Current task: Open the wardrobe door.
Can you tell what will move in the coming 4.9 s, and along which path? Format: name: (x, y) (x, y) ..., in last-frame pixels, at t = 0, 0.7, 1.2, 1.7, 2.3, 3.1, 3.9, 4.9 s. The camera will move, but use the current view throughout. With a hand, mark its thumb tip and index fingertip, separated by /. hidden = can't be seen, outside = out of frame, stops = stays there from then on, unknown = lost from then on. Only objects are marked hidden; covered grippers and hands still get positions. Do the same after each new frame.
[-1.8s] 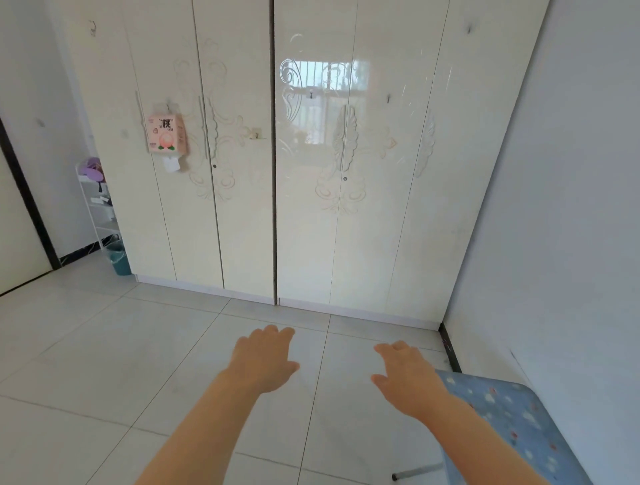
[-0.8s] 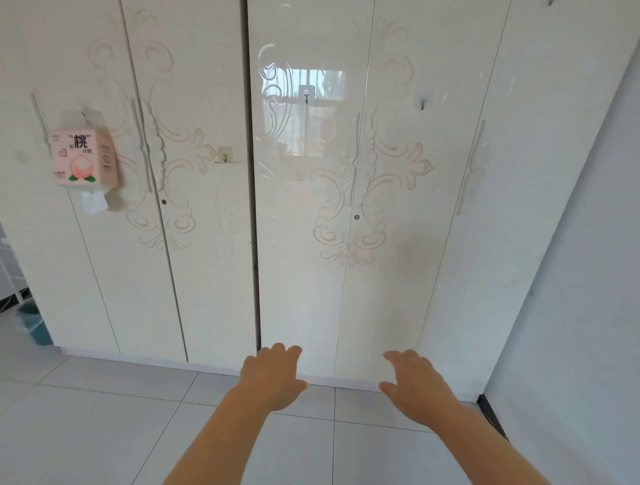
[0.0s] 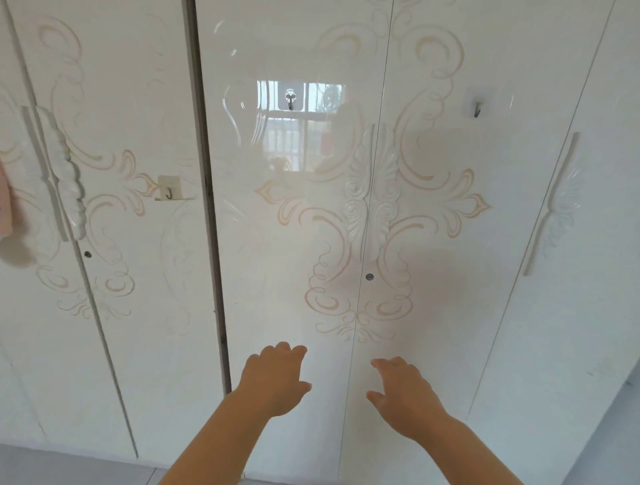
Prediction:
white wardrobe door with keyhole: (452, 218) (452, 218) (452, 218) (453, 200) (444, 200) (506, 179) (617, 168) outside
left hand: (314, 375)/(305, 341) (337, 220)/(338, 193) (361, 200)/(366, 173) (363, 200)/(366, 173) (380, 198)/(382, 169) (476, 243)/(481, 185) outside (630, 260)/outside
right hand: (365, 383)/(370, 353) (360, 230)/(369, 210) (374, 188)/(395, 165) (389, 196)/(397, 162) (413, 213)/(415, 172) (474, 162)/(521, 126) outside outside

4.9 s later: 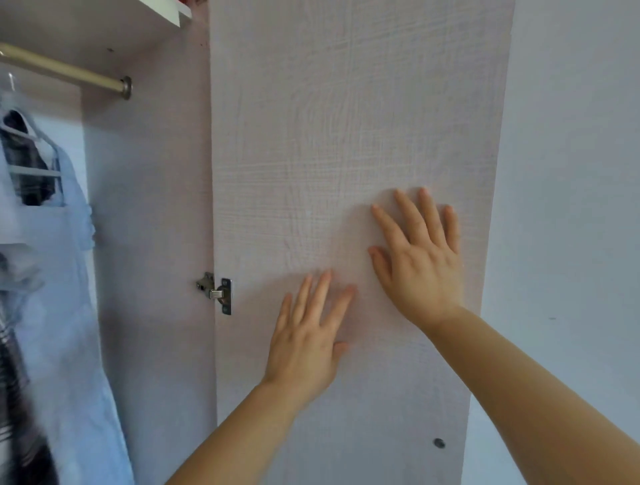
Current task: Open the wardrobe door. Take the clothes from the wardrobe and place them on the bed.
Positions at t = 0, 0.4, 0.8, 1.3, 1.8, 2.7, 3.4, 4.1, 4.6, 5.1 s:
white wardrobe door with keyhole: (345, 260) (228, 257) stops
left hand: (342, 351)/(346, 287) (118, 344)/(120, 274) outside outside outside unknown
right hand: (377, 242)/(382, 206) (193, 248)/(210, 210) outside outside outside unknown

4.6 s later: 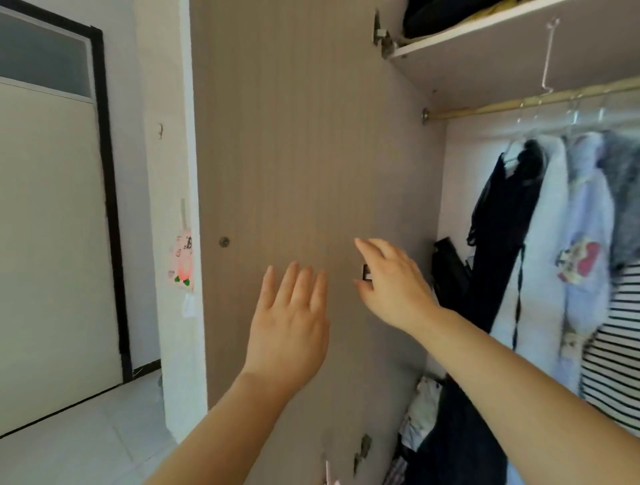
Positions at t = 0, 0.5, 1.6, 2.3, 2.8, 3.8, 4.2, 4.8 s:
left hand: (317, 323)/(309, 285) (539, 323)/(528, 274) outside outside outside outside outside outside
right hand: (353, 274)/(357, 231) (614, 324)/(611, 275) outside outside outside outside outside outside

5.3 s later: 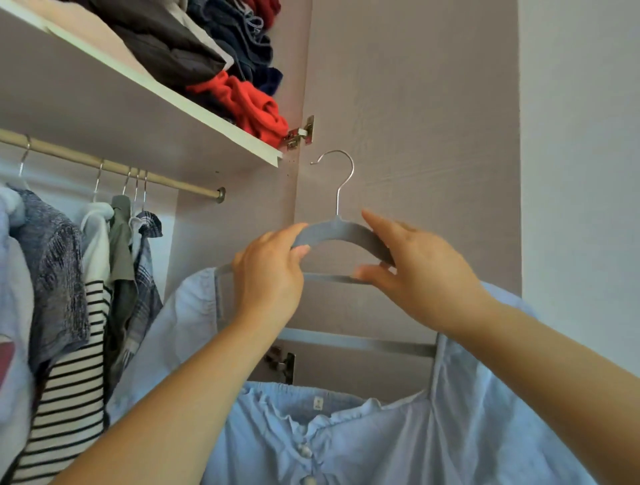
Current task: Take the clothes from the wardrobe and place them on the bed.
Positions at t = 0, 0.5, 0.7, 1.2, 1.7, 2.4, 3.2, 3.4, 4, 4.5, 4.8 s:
left hand: (297, 239)/(299, 215) (569, 331)/(506, 260) outside unknown
right hand: (352, 264)/(358, 203) outside unknown

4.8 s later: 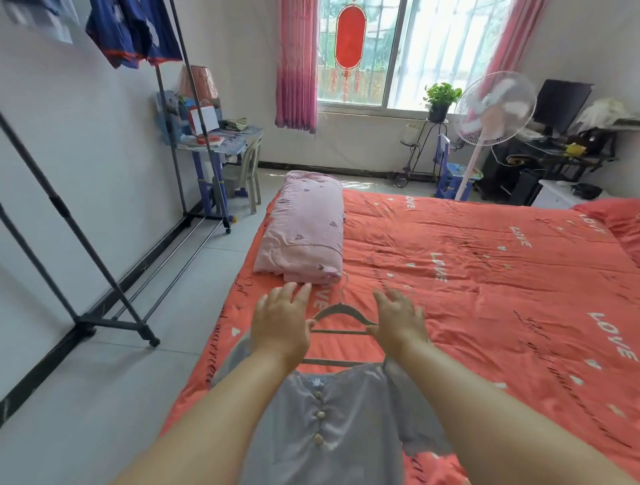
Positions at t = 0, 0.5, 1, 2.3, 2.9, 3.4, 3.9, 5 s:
light blue dress on hanger: (325, 445) outside outside hidden hidden hidden hidden hidden
left hand: (314, 309)/(309, 270) (291, 356)/(291, 319) (219, 439)/(225, 358) unknown
right hand: (363, 322)/(373, 285) (365, 382)/(366, 356) (331, 445)/(331, 386) unknown

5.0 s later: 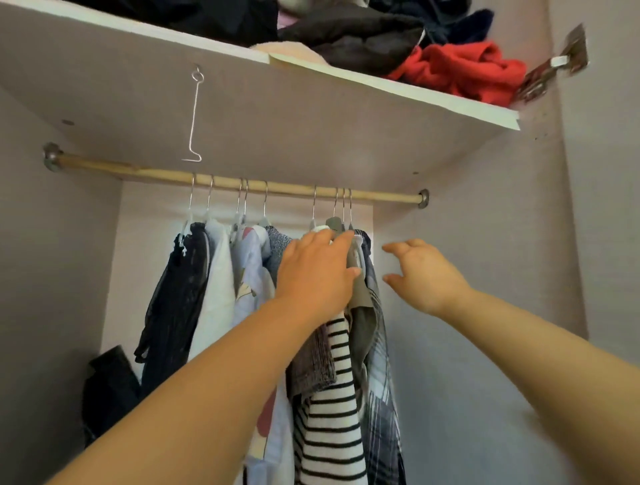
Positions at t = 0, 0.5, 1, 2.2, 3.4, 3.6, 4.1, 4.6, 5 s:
dark plaid shirt on hanger: (380, 400) (380, 400) (373, 317) (447, 343) outside outside hidden hidden hidden
left hand: (360, 256)/(353, 217) (363, 220)/(352, 195) (366, 226)/(361, 204) (370, 232)/(363, 214) outside/(634, 279) outside unknown
right hand: (383, 271)/(384, 239) (364, 221)/(366, 205) (352, 225)/(361, 230) (434, 213)/(433, 211) outside unknown

